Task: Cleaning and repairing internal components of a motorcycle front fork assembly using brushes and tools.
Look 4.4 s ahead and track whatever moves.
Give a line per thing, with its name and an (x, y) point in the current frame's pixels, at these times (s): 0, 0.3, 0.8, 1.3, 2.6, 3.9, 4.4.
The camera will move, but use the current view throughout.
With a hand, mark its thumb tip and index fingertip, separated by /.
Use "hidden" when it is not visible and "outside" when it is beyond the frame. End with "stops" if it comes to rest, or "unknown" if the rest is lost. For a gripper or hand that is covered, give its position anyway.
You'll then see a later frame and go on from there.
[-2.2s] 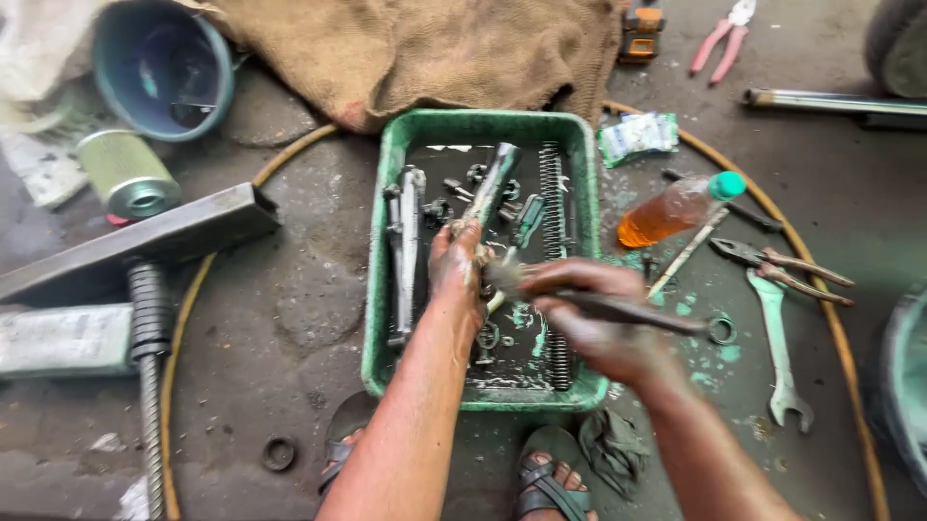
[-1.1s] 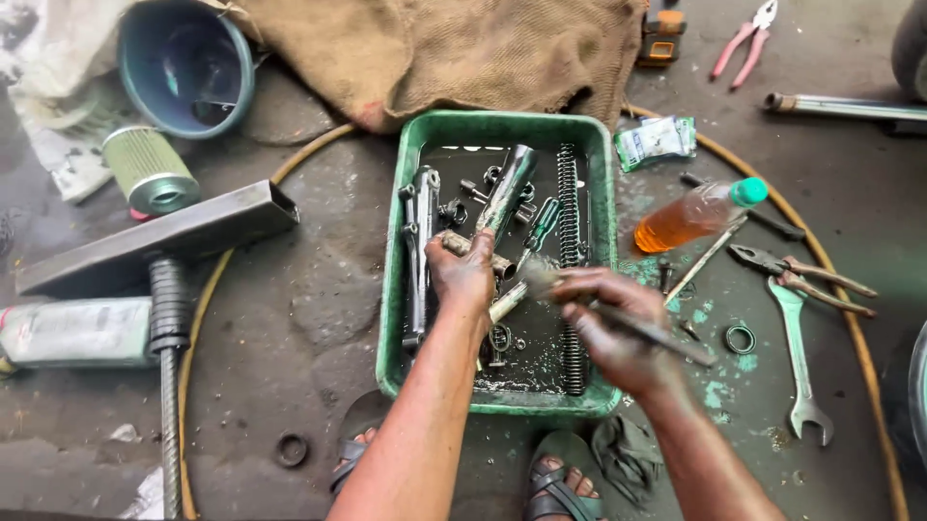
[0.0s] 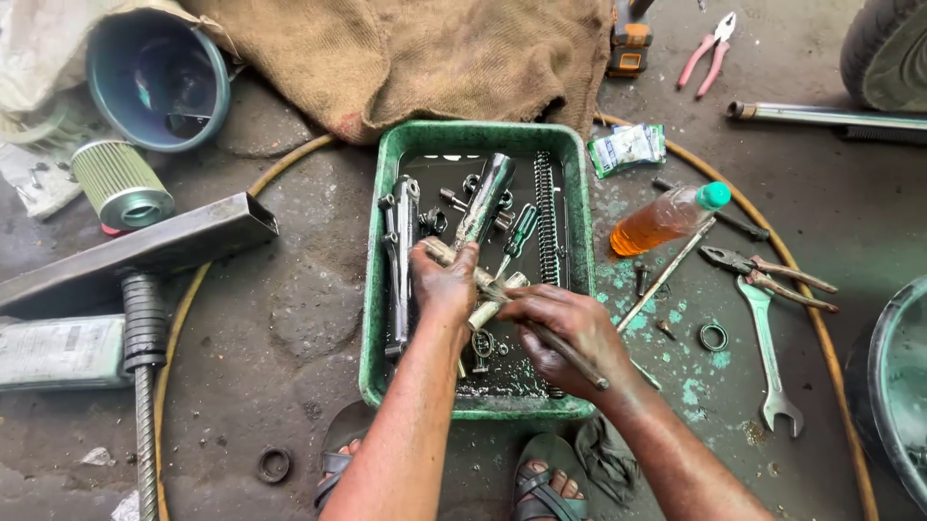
short hollow metal tube: (461, 265) (458, 256) (470, 242) (484, 227) (550, 199) (523, 234) (540, 225)
dark-handled cleaning brush: (543, 333) (522, 380) (496, 367) stops
green-handled screwdriver: (516, 243) (516, 243) (516, 199) (535, 151) (387, 254) (392, 263) (363, 285)
left hand: (474, 244)/(438, 238) (467, 230)/(428, 229) (472, 213)/(451, 205) (474, 196)/(468, 197) (514, 165)/(530, 178) (485, 177)/(491, 174) (492, 177)/(520, 174)
right hand: (523, 329)/(507, 313) (552, 341)/(515, 312) (502, 246)/(554, 186) (551, 218)/(547, 197) (522, 268)/(517, 218) (538, 264)/(558, 221) (522, 299)/(533, 251)

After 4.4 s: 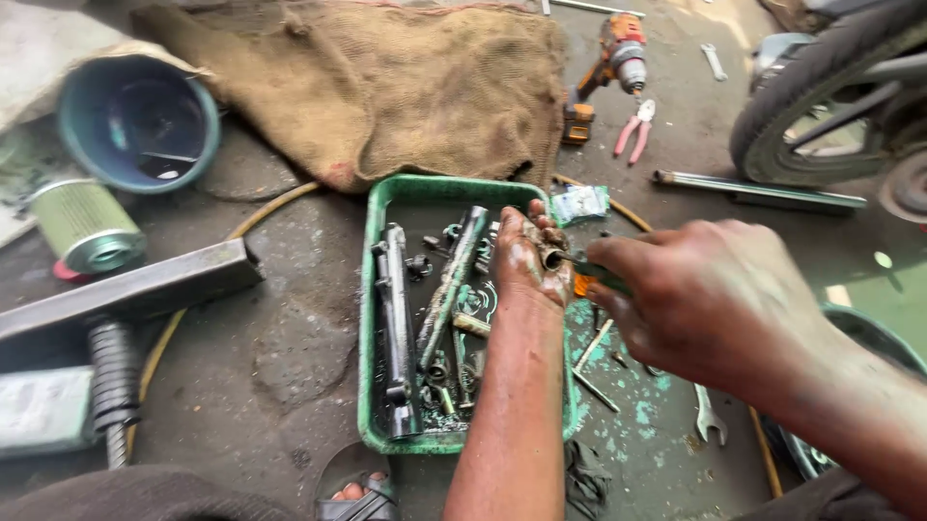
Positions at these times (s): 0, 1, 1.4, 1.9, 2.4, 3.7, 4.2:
short hollow metal tube: (545, 249) (539, 250) (550, 235) (563, 244) (589, 201) (543, 249) (538, 239)
green-handled screwdriver: (597, 272) (616, 273) (641, 259) (585, 252) (667, 199) (585, 270) (598, 254)
left hand: (502, 207)/(527, 205) (521, 208)/(514, 212) (542, 206)/(520, 204) (551, 218)/(536, 221) (560, 187)/(556, 184) (539, 207)/(532, 220) (532, 197)/(529, 213)
right hand: (605, 300)/(608, 262) (631, 292)/(639, 260) (631, 274)/(642, 244) (599, 278)/(621, 254) (658, 214)/(667, 193) (596, 296)/(621, 271) (601, 282)/(616, 261)

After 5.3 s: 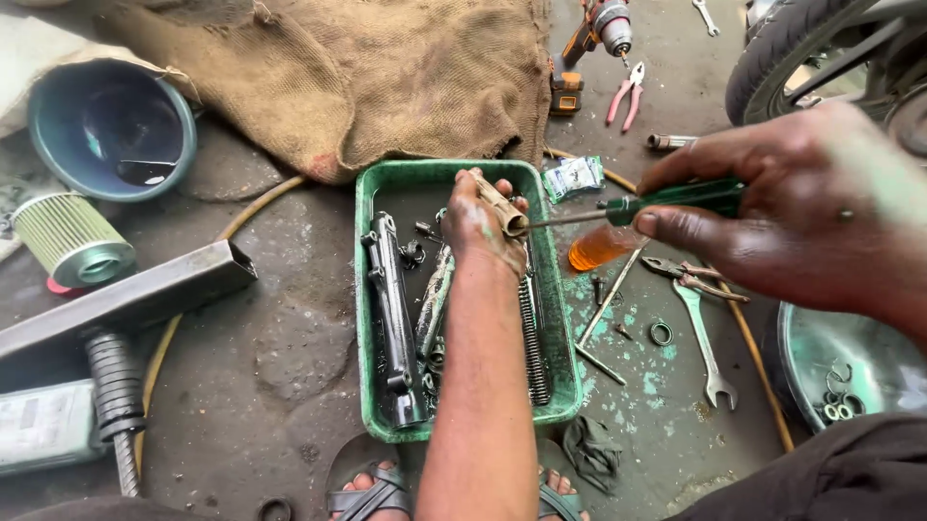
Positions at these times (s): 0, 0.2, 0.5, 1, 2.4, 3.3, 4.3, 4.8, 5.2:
short hollow metal tube: (498, 204) (494, 209) (504, 218) (495, 217) (536, 219) (553, 218) (534, 213) (541, 223) (542, 215)
green-handled screwdriver: (630, 207) (635, 204) (635, 209) (583, 252) (589, 226) (627, 232) (606, 225) (612, 225) (604, 215)
left hand: (467, 172)/(483, 172) (471, 182)/(482, 177) (475, 176)/(485, 187) (473, 191)/(482, 189) (525, 178)/(504, 177) (532, 172)/(522, 179) (504, 182)/(505, 191) (508, 178)/(509, 179) (497, 173)/(507, 172)
right hand: (640, 226)/(648, 187) (656, 216)/(658, 178) (646, 223)/(653, 187) (583, 276)/(585, 241) (595, 254)/(604, 224) (625, 263)/(626, 230) (600, 253)/(602, 217) (616, 257)/(617, 222) (609, 246)/(607, 211)

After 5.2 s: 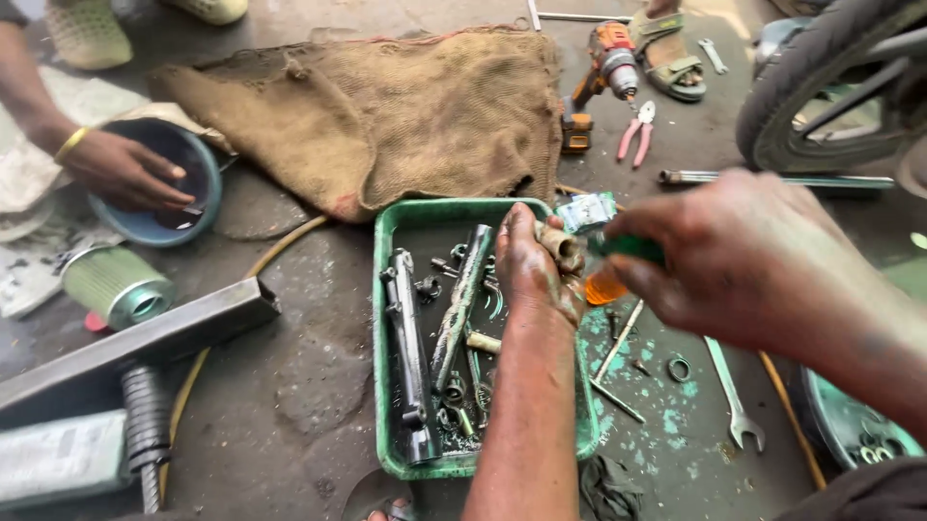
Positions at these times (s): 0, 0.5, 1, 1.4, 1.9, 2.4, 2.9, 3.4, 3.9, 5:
short hollow metal tube: (558, 245) (549, 222) (537, 243) (534, 215) (525, 229) (539, 236) (519, 254) (451, 293) (458, 299) (464, 299)
dark-handled cleaning brush: hidden hidden hidden hidden hidden hidden hidden (517, 401) (517, 402) (567, 304)
green-handled screwdriver: (616, 246) (605, 233) (621, 257) (638, 229) (606, 262) (596, 260) (636, 256) (566, 326) (487, 331) (487, 331)
left hand: (514, 205)/(523, 203) (522, 183)/(522, 190) (508, 192)/(504, 195) (503, 185)/(503, 185) (502, 194)/(481, 182) (507, 197)/(516, 193) (488, 218)/(491, 221) (440, 261)/(445, 265) (449, 265)/(453, 267) (460, 271)/(437, 268)
right hand: (619, 277)/(618, 243) (612, 259)/(623, 223) (633, 281)/(630, 245) (632, 259)/(641, 218) (621, 291)/(633, 248) (606, 293)/(613, 251) (640, 282)/(634, 251) (587, 360)/(569, 319) (523, 431)/(510, 416) (562, 308)/(545, 298)

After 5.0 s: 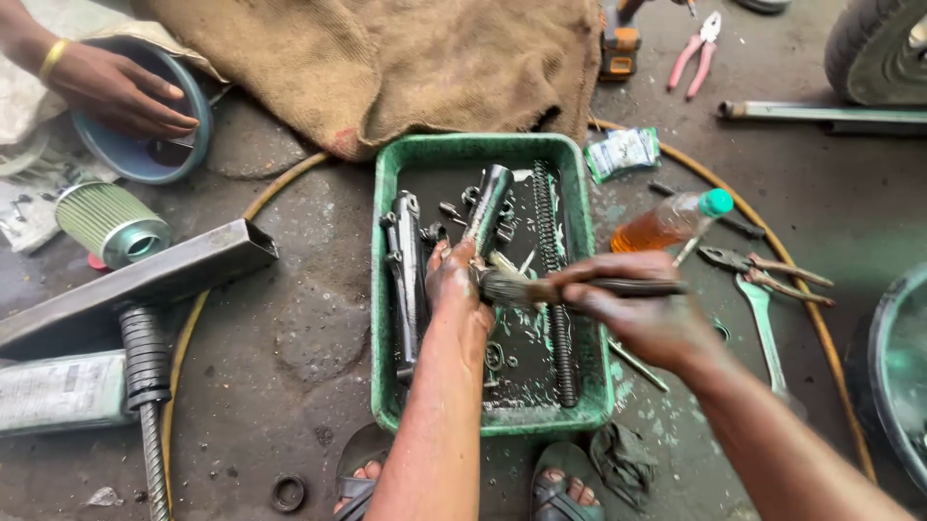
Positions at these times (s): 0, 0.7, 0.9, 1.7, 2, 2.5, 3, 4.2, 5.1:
short hollow metal tube: (475, 271) (467, 272) (461, 274) (484, 263) (485, 258) (503, 256) (535, 288) (519, 286) (467, 280)
dark-handled cleaning brush: (579, 289) (540, 344) (591, 303) (477, 387) (477, 387) (477, 387) (477, 387) (477, 387) (495, 387)
left hand: (470, 241)/(448, 236) (459, 237)/(458, 243) (451, 240)/(444, 240) (466, 225)/(462, 222) (478, 225)/(468, 209) (491, 232)/(489, 214) (515, 272)/(505, 236) (498, 258)/(494, 243) (463, 239)/(458, 246)
right hand: (574, 294)/(554, 280) (529, 353)/(521, 333) (557, 311)/(543, 297) (510, 347)/(492, 341) (505, 357)/(478, 343) (551, 290)/(538, 269) (548, 298)/(536, 273) (537, 375)/(512, 366) (522, 374)/(491, 353)

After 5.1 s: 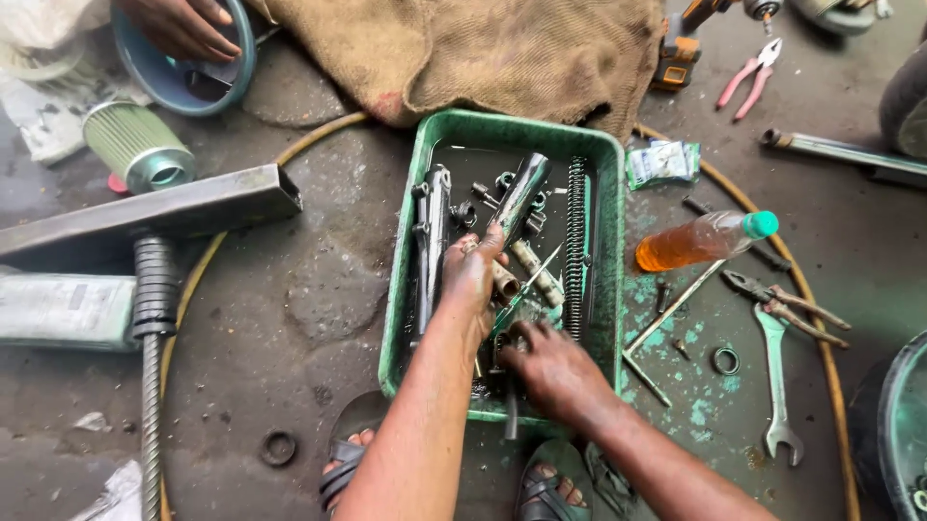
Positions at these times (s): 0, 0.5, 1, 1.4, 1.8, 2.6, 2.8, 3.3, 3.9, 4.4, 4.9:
short hollow metal tube: (494, 272) (500, 282) (497, 280) (496, 271) (494, 273) (508, 266) (507, 268) (525, 256) (513, 259) (514, 259) (543, 271)
dark-handled cleaning brush: (511, 384) (626, 305) (562, 335) (613, 318) (598, 311) (595, 309) (593, 314) (634, 299) (609, 324) (517, 399) (517, 399)
left hand: (498, 230)/(489, 237) (506, 251)/(473, 235) (498, 252)/(476, 240) (503, 258)/(450, 232) (500, 258)/(456, 238) (514, 254)/(473, 239) (513, 256)/(481, 238) (522, 231)/(508, 234) (501, 240)/(513, 246) (510, 232)/(513, 241) (564, 250)/(536, 240)
right hand: (533, 375)/(504, 349) (582, 322)/(579, 310) (547, 339)/(543, 325) (570, 321)/(554, 303) (578, 321)/(563, 304) (580, 322)/(561, 308) (578, 324)/(559, 314) (597, 305)/(587, 293) (591, 328)/(565, 312) (584, 348)/(548, 326) (534, 365)/(531, 362)

